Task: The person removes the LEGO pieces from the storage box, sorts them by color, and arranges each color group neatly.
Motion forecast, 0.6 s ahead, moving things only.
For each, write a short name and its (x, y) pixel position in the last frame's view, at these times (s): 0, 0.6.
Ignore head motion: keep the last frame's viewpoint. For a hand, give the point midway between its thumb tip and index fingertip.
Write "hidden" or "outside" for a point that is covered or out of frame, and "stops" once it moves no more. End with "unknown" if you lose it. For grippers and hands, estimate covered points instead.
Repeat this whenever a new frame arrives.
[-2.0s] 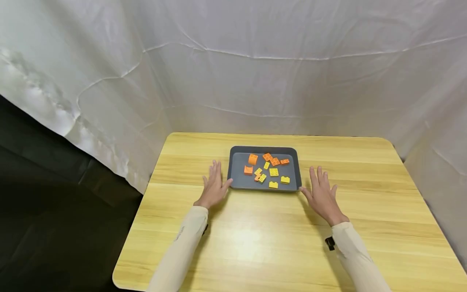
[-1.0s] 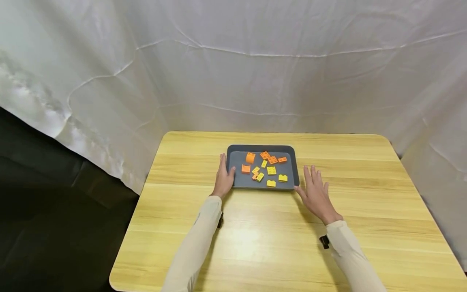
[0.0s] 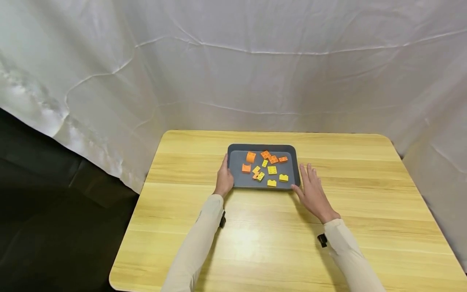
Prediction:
right hand: (298, 175) (286, 169)

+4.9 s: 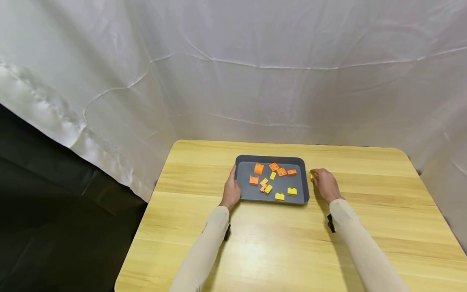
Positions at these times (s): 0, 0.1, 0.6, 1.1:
right hand: (313, 175) (313, 175) (313, 169) (291, 170)

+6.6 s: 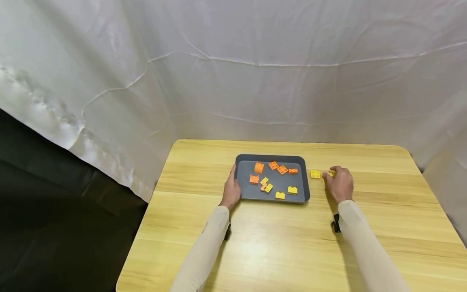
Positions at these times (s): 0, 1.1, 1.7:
right hand: (329, 171) (325, 164) (289, 167)

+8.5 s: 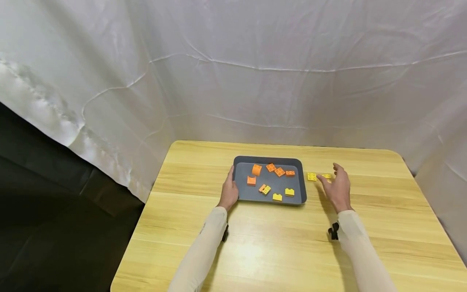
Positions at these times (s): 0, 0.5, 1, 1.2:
right hand: (328, 170) (310, 168) (290, 177) (287, 182)

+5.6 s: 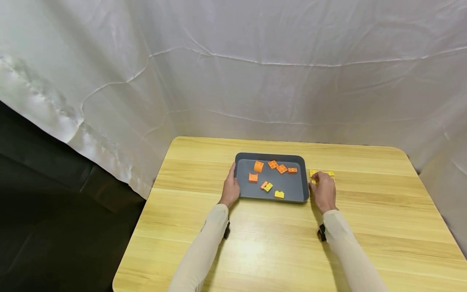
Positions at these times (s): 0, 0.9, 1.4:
right hand: (312, 181) (312, 173) (282, 178)

